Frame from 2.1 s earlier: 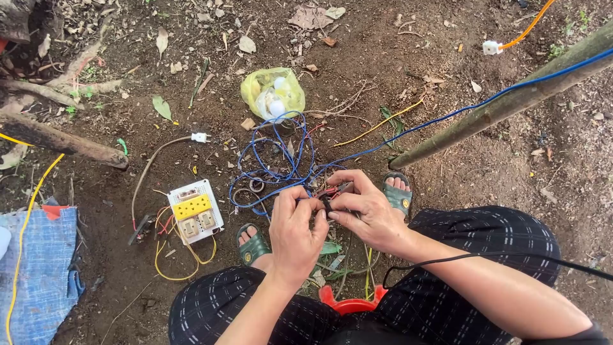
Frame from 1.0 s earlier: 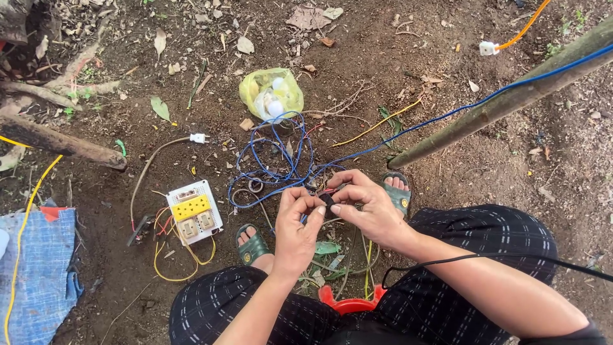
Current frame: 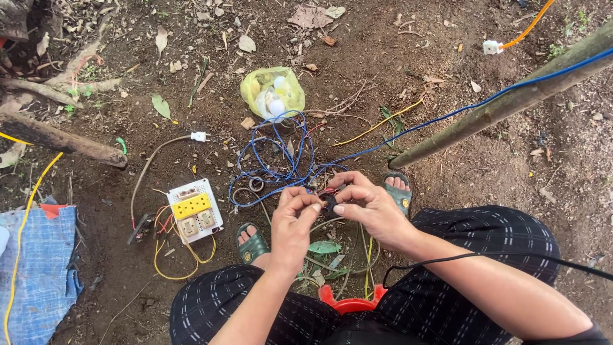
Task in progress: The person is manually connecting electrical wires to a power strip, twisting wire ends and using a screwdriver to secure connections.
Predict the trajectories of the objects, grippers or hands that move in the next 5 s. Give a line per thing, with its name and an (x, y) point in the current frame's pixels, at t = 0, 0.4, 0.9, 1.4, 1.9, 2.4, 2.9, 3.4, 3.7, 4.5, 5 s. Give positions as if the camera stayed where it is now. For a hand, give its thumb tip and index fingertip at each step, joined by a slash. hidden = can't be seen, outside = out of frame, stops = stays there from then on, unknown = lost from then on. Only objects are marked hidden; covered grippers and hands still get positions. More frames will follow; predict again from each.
grey cable: (364, 244) (364, 245) (363, 245) (363, 246) (364, 246) (367, 256) (369, 264) (366, 264) (366, 265) (364, 242) (363, 237)
left hand: (317, 207)/(323, 209) (326, 209)/(325, 210) (319, 210)/(320, 215) (325, 214)/(325, 219) (324, 214)/(325, 219) (322, 207)/(325, 207) (324, 215)/(323, 206) (323, 210)/(321, 211) (320, 210)/(319, 212) (330, 221)/(329, 217) (327, 217)/(330, 220)
right hand: (338, 210)/(334, 209) (333, 215)/(333, 213) (334, 207)/(327, 210) (336, 207)/(331, 209) (332, 213)/(327, 208) (332, 207)/(330, 205) (335, 213)/(336, 211) (328, 214)/(326, 212) (331, 218)/(327, 216) (337, 207)/(334, 207) (337, 201)/(333, 196)

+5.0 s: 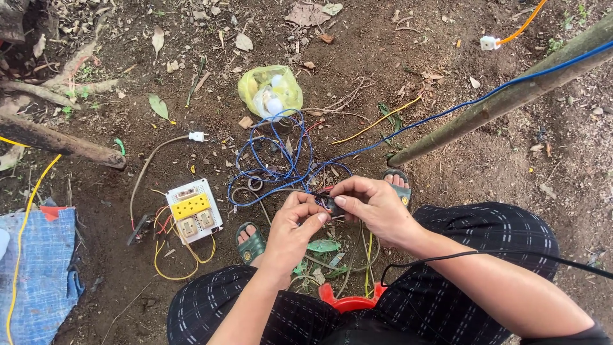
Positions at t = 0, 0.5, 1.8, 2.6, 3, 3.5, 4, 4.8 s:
black electrical tape strip: (328, 203) (331, 202) (339, 196) (335, 194) (338, 192) (340, 205) (345, 202) (333, 203)
grey cable: (363, 235) (363, 227) (357, 219) (361, 220) (359, 220) (359, 218) (363, 220) (363, 221)
left hand: (326, 215)/(330, 219) (337, 219)/(335, 228) (331, 209)/(333, 216) (337, 204)/(344, 221) (337, 205)/(346, 220) (332, 216)/(336, 207) (340, 220)/(331, 235) (332, 213)/(329, 226)
right hand: (336, 199)/(332, 194) (340, 187)/(333, 172) (338, 181)/(340, 190) (332, 190)/(340, 200) (339, 180)/(345, 189) (396, 137)/(393, 151) (360, 150)/(362, 158) (331, 191)/(337, 196)

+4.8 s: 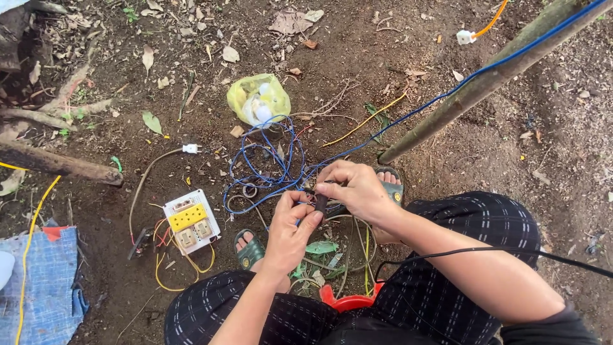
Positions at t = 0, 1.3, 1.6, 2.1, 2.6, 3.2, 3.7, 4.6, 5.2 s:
black electrical tape strip: (321, 202) (318, 212) (312, 209) (325, 192) (316, 216) (314, 226) (305, 225) (307, 223) (308, 220)
grey cable: (351, 218) (351, 218) (359, 241) (347, 216) (326, 265) stops
left hand: (320, 212)/(318, 225) (318, 218)/(318, 231) (320, 219)/(315, 230) (295, 212)/(300, 193) (302, 215)/(306, 203) (302, 225)/(308, 209) (297, 226)/(303, 217) (302, 231)/(303, 225) (305, 226)/(303, 219)
right hand: (318, 191)/(324, 195) (351, 156)/(353, 149) (316, 210)/(311, 209) (334, 194)/(332, 197) (317, 210)/(312, 219) (315, 216)/(311, 224) (316, 227)/(310, 220) (315, 229)/(314, 225) (313, 221)/(319, 223)

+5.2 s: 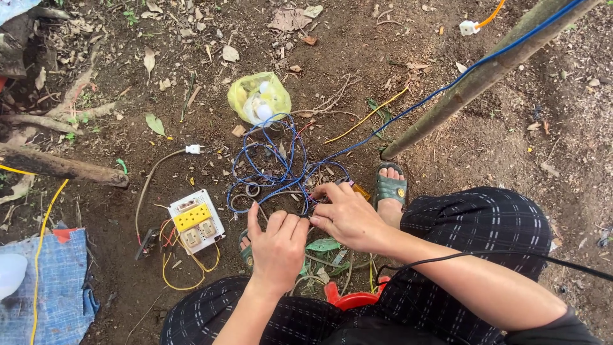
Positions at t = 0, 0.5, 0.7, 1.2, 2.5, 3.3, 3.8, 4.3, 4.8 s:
black electrical tape strip: (308, 218) (307, 220) (306, 220) (307, 218) (311, 239) (308, 231) (309, 232) (308, 233) (303, 229)
left hand: (305, 225)/(304, 217) (303, 223)/(303, 219) (304, 223)/(303, 219) (306, 226)/(305, 225) (305, 233)/(308, 231) (302, 230)/(301, 225) (301, 235)/(302, 231) (301, 240)/(304, 233) (297, 234)/(303, 226)
right hand: (314, 220)/(320, 222) (311, 219)/(310, 226) (310, 221)/(311, 228) (312, 219)/(311, 220) (315, 240)/(316, 235) (314, 236)/(318, 226) (314, 239)/(320, 235) (316, 242)/(323, 238) (311, 235)/(307, 229)

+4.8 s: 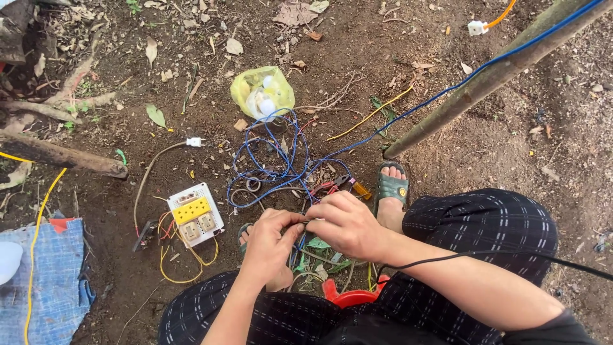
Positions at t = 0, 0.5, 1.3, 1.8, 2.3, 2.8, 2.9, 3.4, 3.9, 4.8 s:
black electrical tape strip: (306, 224) (308, 222) (302, 241) (305, 235) (302, 225) (306, 225) (306, 224) (311, 231) (309, 226) (309, 237)
left hand: (300, 229)/(305, 222) (305, 235)/(304, 228) (293, 239)/(301, 238) (299, 238)/(299, 235) (299, 228)/(300, 223) (306, 235)/(307, 233) (302, 235)/(306, 233) (310, 245)/(308, 237) (307, 235)/(306, 232) (301, 240)/(309, 235)
right hand: (314, 231)/(311, 225) (313, 218)/(312, 210) (306, 241)/(304, 243) (312, 240)/(307, 228) (312, 240)/(314, 229) (314, 229)/(315, 234) (315, 231)/(317, 231) (323, 241)/(305, 216) (320, 228)/(318, 223) (319, 233)/(315, 233)

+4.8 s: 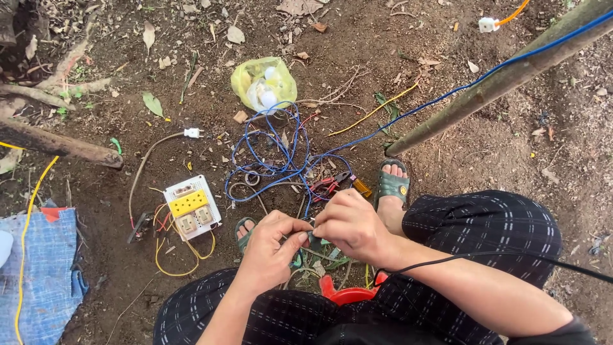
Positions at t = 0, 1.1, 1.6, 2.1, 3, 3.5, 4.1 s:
black electrical tape strip: (310, 235) (315, 233) (310, 231) (314, 222) (316, 231) (314, 240) (318, 235)
left hand: (302, 238)/(311, 233) (311, 239)/(310, 234) (307, 233)/(309, 233) (314, 232)/(309, 227) (311, 231)/(311, 228) (309, 238)/(309, 245) (312, 240)/(310, 238)
right hand: (321, 232)/(317, 232) (320, 233)/(326, 234) (320, 245)/(317, 235) (321, 228)/(322, 220) (322, 226)/(319, 219) (323, 237)/(322, 239) (324, 239)/(326, 232)

